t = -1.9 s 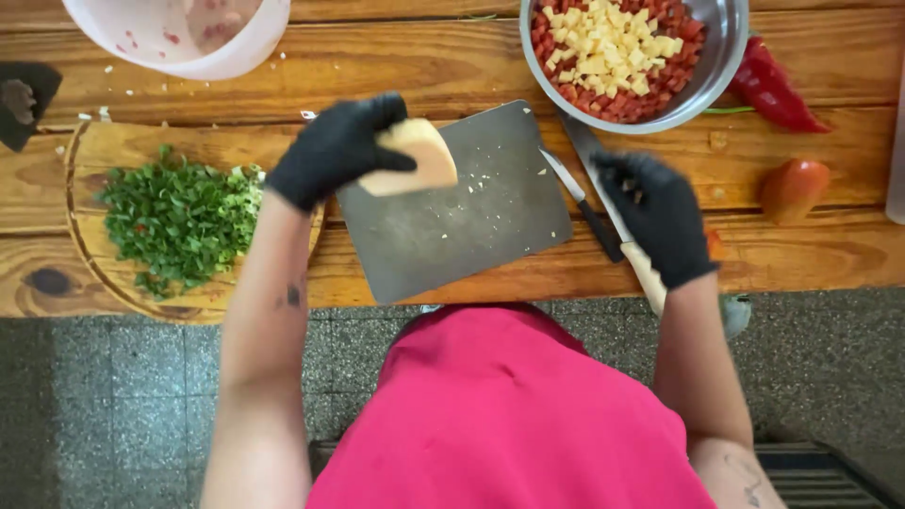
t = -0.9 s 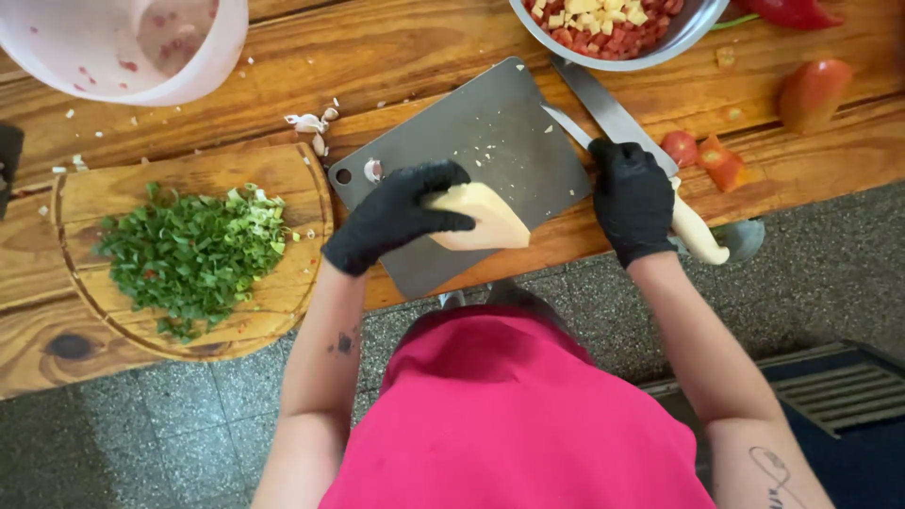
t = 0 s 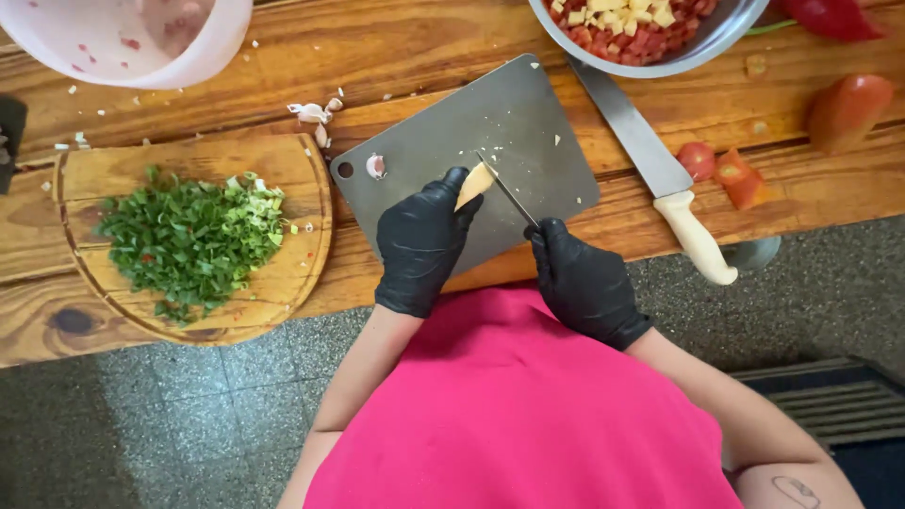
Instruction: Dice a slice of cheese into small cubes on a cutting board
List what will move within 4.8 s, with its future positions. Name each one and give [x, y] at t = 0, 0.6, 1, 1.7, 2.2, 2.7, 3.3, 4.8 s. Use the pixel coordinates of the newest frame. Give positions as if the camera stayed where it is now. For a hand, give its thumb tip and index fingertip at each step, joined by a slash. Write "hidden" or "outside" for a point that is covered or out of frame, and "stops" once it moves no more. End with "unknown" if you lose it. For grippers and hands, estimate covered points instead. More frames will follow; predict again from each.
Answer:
small black-handled knife: [526, 216] [526, 215] [513, 214] [497, 211] [517, 187] [511, 214] [499, 212] [507, 209]
left hand: [476, 196]/[463, 168] [475, 199]/[469, 168] [477, 198]/[470, 169] [478, 202]/[470, 172] [480, 203]/[455, 189] [473, 201]/[462, 180] [475, 196]/[466, 175] [466, 194]/[452, 167]
right hand: [535, 243]/[542, 236] [548, 233]/[548, 234] [536, 237]/[539, 235] [506, 236]/[515, 219] [523, 219]/[528, 203] [530, 246]/[545, 241] [517, 224]/[524, 228] [527, 236]/[538, 233]

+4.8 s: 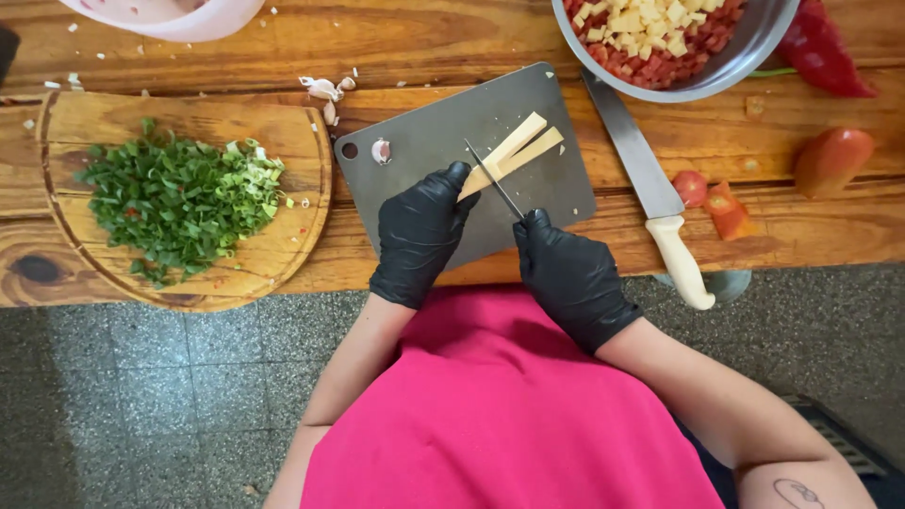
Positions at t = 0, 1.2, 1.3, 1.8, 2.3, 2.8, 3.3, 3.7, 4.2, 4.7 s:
pale yellow cheese slab: [474, 182] [485, 185] [485, 193] [448, 181] [469, 184] [475, 191] [477, 198] [408, 180] [432, 193] [449, 215]
small black-handled knife: [512, 206] [499, 208] [502, 214] [506, 202] [508, 204] [504, 211] [487, 213] [476, 206] [510, 173] [496, 159]
pale yellow cheese strip: hidden hidden hidden hidden hidden hidden [497, 206] [521, 179] stops
left hand: [472, 188]/[463, 159] [481, 192]/[476, 161] [487, 200]/[482, 171] [456, 200]/[442, 164] [472, 192]/[458, 167] [473, 193]/[467, 172] [482, 203]/[470, 177] [417, 180]/[379, 144] [442, 199]/[422, 162] [439, 168]/[460, 169]
right hand: [527, 237]/[538, 235] [517, 231]/[520, 211] [509, 238]/[504, 228] [524, 226]/[527, 215] [514, 232]/[533, 232] [521, 239]/[532, 227] [480, 237]/[499, 235] [496, 226]/[498, 217] [518, 203]/[511, 186] [487, 207]/[497, 165]

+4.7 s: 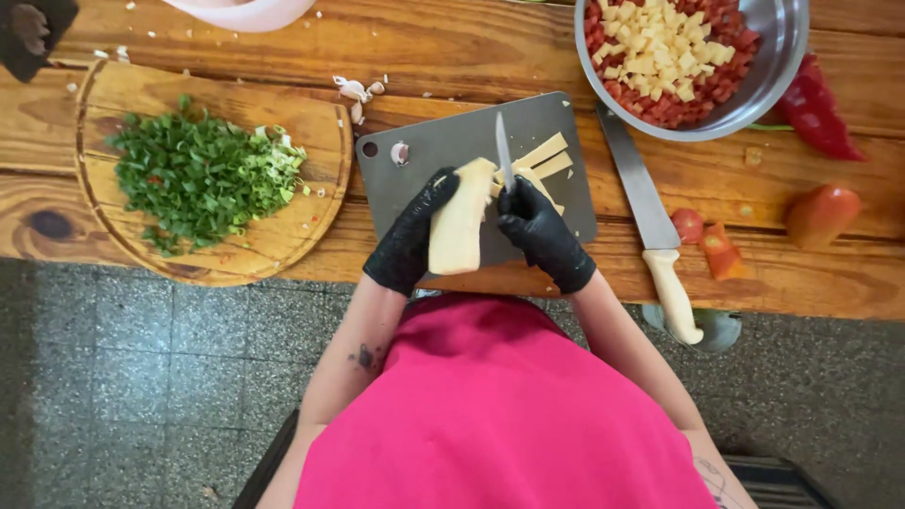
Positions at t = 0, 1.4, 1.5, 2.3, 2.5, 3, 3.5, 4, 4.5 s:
pale yellow cheese slab: [460, 216] [469, 207] [469, 210] [440, 189] [432, 187] [444, 216] [455, 220] [456, 210] [459, 207]
small black-handled knife: [508, 174] [492, 175] [487, 178] [441, 214] [449, 214] [477, 164] [472, 176] [458, 196] [454, 206]
left hand: [456, 170]/[475, 175] [476, 175]/[481, 175] [474, 178]/[481, 176] [445, 165]/[443, 172] [432, 161]/[429, 170] [438, 185]/[446, 190] [454, 188]/[456, 192] [453, 181]/[449, 194] [462, 177]/[458, 189]
right hand: [494, 218]/[508, 180] [467, 271]/[504, 224] [455, 276]/[492, 213] [439, 243]/[468, 249] [456, 231]/[459, 233] [469, 223]/[480, 184] [459, 234]/[464, 189] [472, 222]/[467, 220] [445, 266]/[476, 243]

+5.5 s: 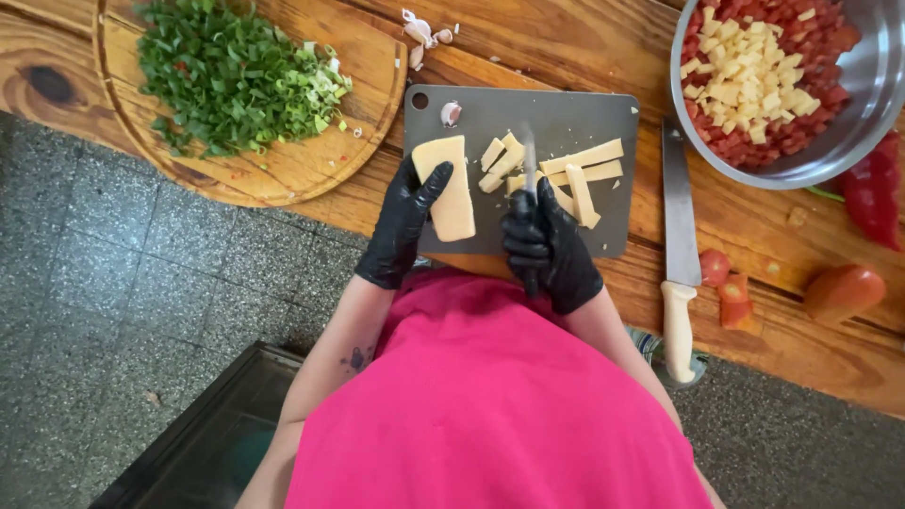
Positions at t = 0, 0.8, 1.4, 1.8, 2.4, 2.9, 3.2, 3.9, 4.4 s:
pale yellow cheese slab: [445, 188] [496, 220] [490, 226] [502, 208] [487, 172] [448, 162] [414, 165] [437, 166] [517, 182]
small black-handled knife: [530, 188] [521, 168] [490, 192] [496, 188] [474, 208] [504, 182] [532, 186] [498, 176] hidden
left hand: [455, 161]/[442, 147] [509, 167]/[513, 176] [504, 162]/[509, 171] [522, 159]/[520, 162] [482, 135]/[488, 146] [452, 151]/[438, 136] [420, 153]/[407, 136] [451, 165]/[445, 139] [454, 100]/[441, 85]
right hand: [542, 178]/[525, 215] [500, 224]/[508, 189] [504, 216]/[510, 229] [462, 252]/[503, 236] [483, 225]/[489, 241] [517, 199]/[513, 200] [508, 209]/[534, 197] [483, 192]/[497, 173] [533, 181]/[544, 167]

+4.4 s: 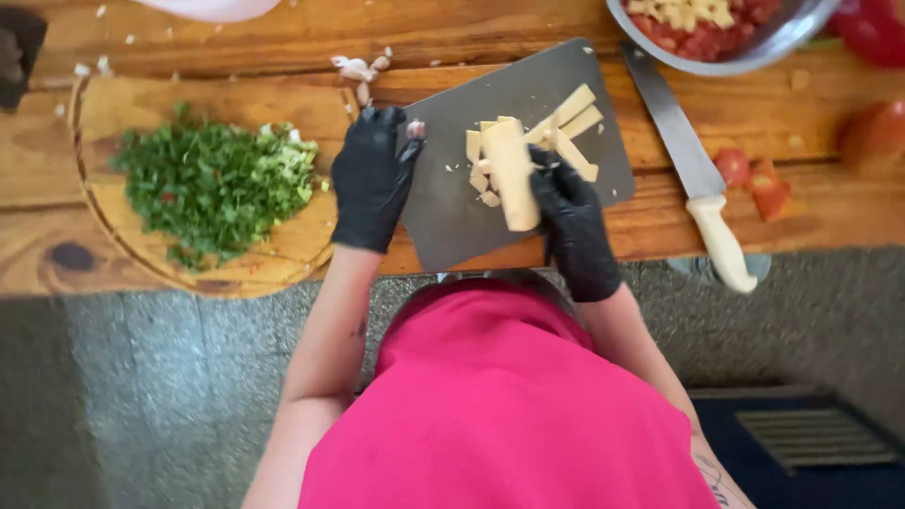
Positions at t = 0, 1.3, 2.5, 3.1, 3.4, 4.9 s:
pale yellow cheese slab: [511, 174] [451, 198] [435, 189] [445, 189] stops
small black-handled knife: hidden [546, 164] [442, 181] [475, 217] [478, 211] [476, 224]
purple-white garlic clove: [416, 129] [293, 109] stops
left hand: [421, 125]/[403, 116] [452, 197]/[432, 199] [461, 217]/[418, 167] [473, 218]/[418, 169] [479, 221]/[404, 170] [475, 227]/[416, 170]
right hand: [525, 167]/[529, 149] [548, 176]/[536, 154] [468, 212]/[441, 178] [504, 257]/[501, 257] [504, 260]/[501, 246] [511, 274]/[510, 263]

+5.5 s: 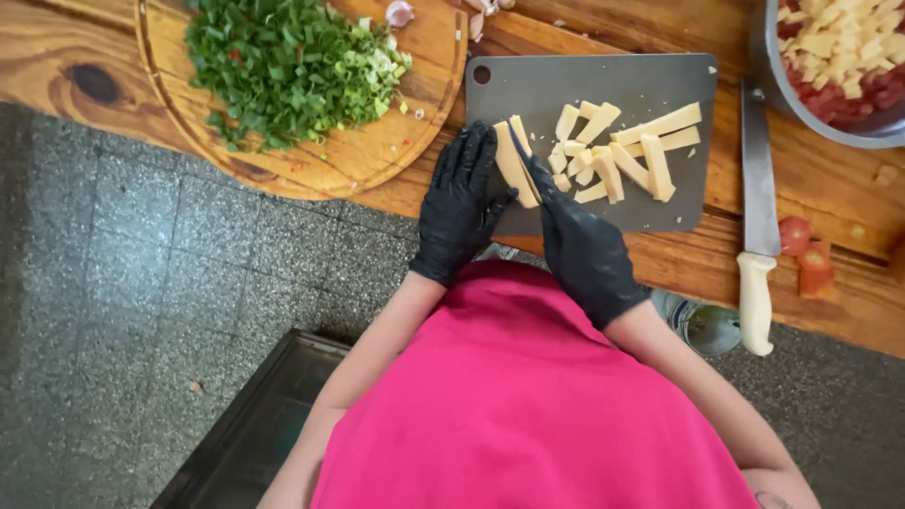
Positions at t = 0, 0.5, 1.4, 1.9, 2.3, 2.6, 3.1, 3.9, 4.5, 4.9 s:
pale yellow cheese slab: [513, 165] [509, 149] [515, 155] [523, 162] [519, 165] [530, 179] [553, 194] hidden hidden hidden
small black-handled knife: [529, 165] [518, 160] [533, 191] [548, 211] [578, 215] [637, 204] [699, 204] [764, 192] [792, 187] [792, 188]
pale yellow cheese strip: [658, 167] [658, 167] [658, 167] [658, 167] [658, 167] [658, 167] [658, 167] [714, 181] [738, 177] [735, 180]
left hand: [514, 190]/[497, 139] [512, 179]/[496, 132] [510, 166]/[504, 130] [514, 163]/[507, 131] [491, 159]/[514, 121] [520, 177]/[554, 171] [529, 212]/[549, 183] [641, 192]/[703, 119] [665, 173]/[696, 129] [682, 152]/[694, 127]
right hand: [541, 218]/[537, 184] [535, 214]/[516, 163] [556, 243]/[537, 202] [561, 263]/[554, 232] [584, 260]/[591, 227] [621, 238]/[635, 210] [677, 229]/[686, 213] [734, 202]/[739, 210] [763, 199]/[768, 199] [761, 197]/[767, 197]

